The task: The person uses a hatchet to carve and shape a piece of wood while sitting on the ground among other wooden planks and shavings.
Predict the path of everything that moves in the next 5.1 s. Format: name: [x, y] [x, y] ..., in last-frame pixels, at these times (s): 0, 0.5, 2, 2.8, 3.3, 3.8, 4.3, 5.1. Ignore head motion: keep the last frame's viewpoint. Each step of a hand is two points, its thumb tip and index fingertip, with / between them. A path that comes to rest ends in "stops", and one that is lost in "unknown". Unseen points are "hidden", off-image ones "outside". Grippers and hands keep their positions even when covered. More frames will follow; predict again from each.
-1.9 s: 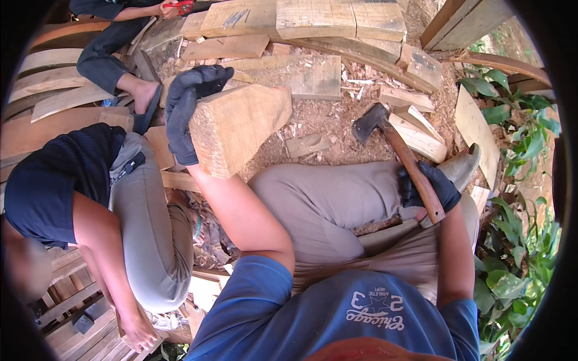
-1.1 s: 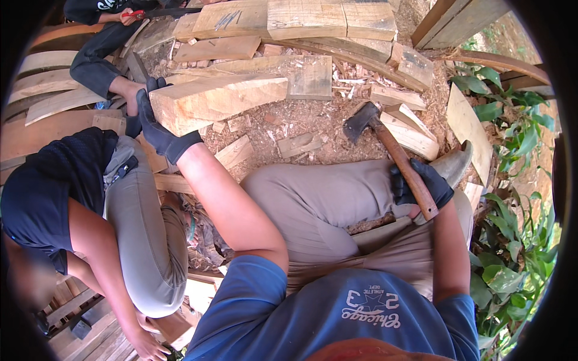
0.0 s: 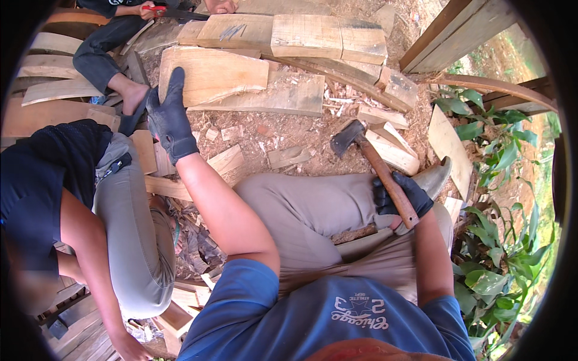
thick carved wooden block: [215, 75] [275, 87] [304, 96] [306, 93] [309, 94] [307, 94] stops
hatchet with wooden handle: [377, 166] [376, 163] [435, 111] [342, 133] [463, 125] [421, 111] [373, 130] [448, 105]
left hand: [179, 73]/[159, 88] [222, 76]/[225, 80] [266, 70]/[252, 72] [269, 79]/[248, 87] [264, 80]/[251, 91] [262, 82]/[251, 88] [257, 81]/[249, 87] [254, 81]/[247, 89]
right hand: [396, 173]/[376, 182] [392, 173]/[374, 178] [389, 182]/[398, 171] [338, 166]/[347, 169] [387, 143]/[382, 156] [386, 146]/[386, 159] [355, 159]/[359, 171] [410, 124]/[406, 138]

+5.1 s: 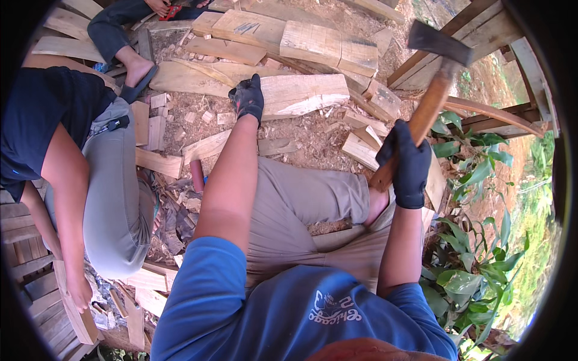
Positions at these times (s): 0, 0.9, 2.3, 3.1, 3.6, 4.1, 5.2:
thick carved wooden block: [300, 95] [294, 94] [300, 93] [291, 88] [285, 86] [297, 88] [306, 89]
hatchet with wooden handle: [426, 110] [346, 127] [378, 111] [316, 137] [307, 136] [316, 134] [330, 139]
left hand: [258, 74]/[249, 81] [259, 73]/[254, 79] [255, 74]/[250, 81] [246, 72]/[245, 82] [233, 76]/[236, 82] [248, 86]/[260, 94] [257, 90]/[266, 95]
right hand: [392, 123]/[388, 135] [333, 147]/[335, 161] [345, 141]/[352, 145] [323, 167]/[328, 163] [326, 161]/[329, 158] [330, 160]/[333, 157] [334, 162]/[336, 157]

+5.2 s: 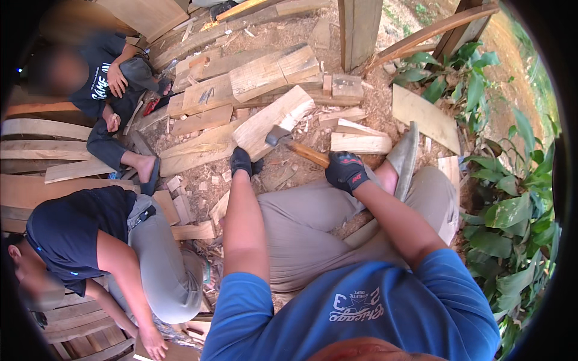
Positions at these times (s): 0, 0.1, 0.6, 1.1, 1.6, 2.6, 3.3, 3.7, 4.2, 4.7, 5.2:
thick carved wooden block: [274, 121] [261, 125] [261, 123] [269, 126] [270, 124] [265, 120] [237, 118] [232, 113] [233, 122] stops
hatchet with wooden handle: [305, 153] [277, 155] [286, 150] [309, 135] [313, 141] [353, 173] [352, 175] [347, 176] [350, 80] [304, 112] [289, 132]
left hand: [237, 146]/[247, 145] [230, 154]/[238, 152] [227, 148]/[239, 145] [236, 149]/[250, 150] [238, 150]/[247, 149] [234, 130]/[238, 139] [225, 93]/[199, 103] [207, 76]/[200, 86] [194, 91]/[191, 99] [194, 93]/[190, 99] [188, 95]/[186, 104]
right hand: [320, 169]/[321, 163] [309, 169]/[310, 161] [310, 167]/[313, 161] [304, 159]/[313, 166] [317, 157]/[327, 165] [349, 195]/[352, 201] [345, 195]/[347, 200] [344, 201]/[347, 202] [320, 129]/[329, 134] [296, 147]/[305, 155] [287, 159]/[295, 168]

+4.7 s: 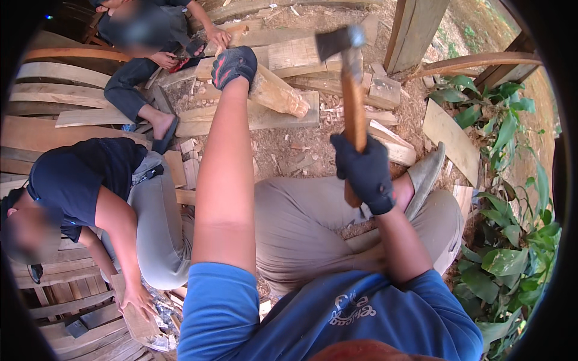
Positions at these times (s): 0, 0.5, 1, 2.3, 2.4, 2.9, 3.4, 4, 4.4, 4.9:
hatchet with wooden handle: [353, 104] [333, 119] [329, 121] [381, 97] [321, 132] [338, 115] [348, 95] [332, 112] [346, 91] [363, 164]
left hand: [240, 51]/[234, 56] [233, 52]/[228, 60] [238, 53]/[233, 60] [248, 51]/[246, 52] [252, 44]/[247, 50] [249, 39]/[239, 50] [242, 49]/[237, 52] [243, 47]/[238, 51] [242, 50]/[237, 55] [253, 46]/[243, 59]
right hand: [334, 137]/[340, 148] [322, 146]/[327, 157] [320, 148]/[325, 157] [334, 125]/[339, 137] [321, 148]/[327, 156] [326, 139]/[332, 147] [325, 127]/[330, 139] [321, 140]/[328, 146] [325, 126]/[332, 136] [364, 192]/[373, 198]

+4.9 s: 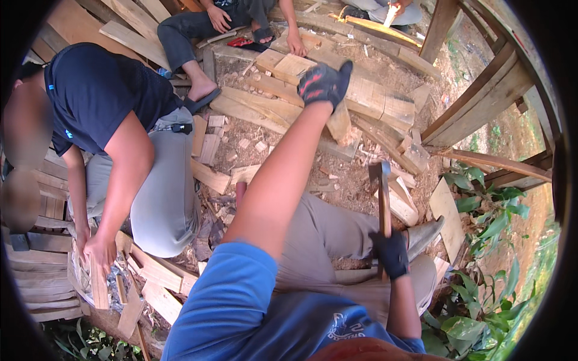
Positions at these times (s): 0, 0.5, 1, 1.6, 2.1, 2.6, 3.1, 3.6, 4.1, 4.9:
thick carved wooden block: [337, 117] [353, 132] [372, 149] [333, 134] [322, 130] [313, 147] [311, 141] [365, 155] [371, 172] [375, 174]
hatchet with wooden handle: [384, 210] [374, 245] [375, 244] [370, 241] [370, 241] [370, 241] [367, 238] [367, 242] [366, 243] [369, 249]
left hand: [343, 68]/[324, 73] [375, 154]/[371, 146] [378, 132]/[372, 124] [327, 110]/[321, 105] [315, 107]/[305, 102] [313, 121]/[303, 112] [308, 107]/[298, 103] [383, 124]/[372, 116] [391, 139]/[379, 134] [395, 135]/[380, 138]
right hand: [371, 234]/[375, 242] [364, 260]/[371, 263] [365, 258]/[372, 264] [362, 138]/[367, 138] [344, 123]/[347, 127] [375, 189]/[380, 183] [355, 256]/[367, 250] [355, 255]/[367, 248] [355, 256]/[366, 250] [392, 233]/[390, 236]

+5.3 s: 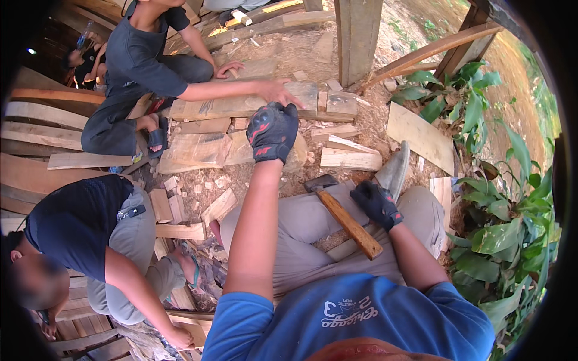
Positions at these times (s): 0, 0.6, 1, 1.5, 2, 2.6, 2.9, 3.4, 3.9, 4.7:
hatchet with wooden handle: [343, 217] [340, 211] [338, 207] [337, 206] [337, 206] [337, 206] [338, 206] [338, 206] [338, 206] [344, 214]
left hand: [290, 106]/[284, 115] [275, 106]/[272, 112] [281, 106]/[273, 109] [279, 99]/[273, 104] [280, 99]/[273, 104] [280, 98]/[273, 103] [279, 98]/[272, 103] [279, 98]/[272, 104] [280, 98]/[272, 103] [275, 98]/[270, 106]
right hand: [353, 195]/[360, 192] [344, 242]/[354, 224] [342, 231]/[352, 221] [340, 231]/[351, 220] [340, 231]/[351, 219] [339, 231]/[351, 220] [340, 231]/[351, 221] [340, 231]/[351, 221] [339, 231]/[351, 221] [320, 123]/[327, 118]

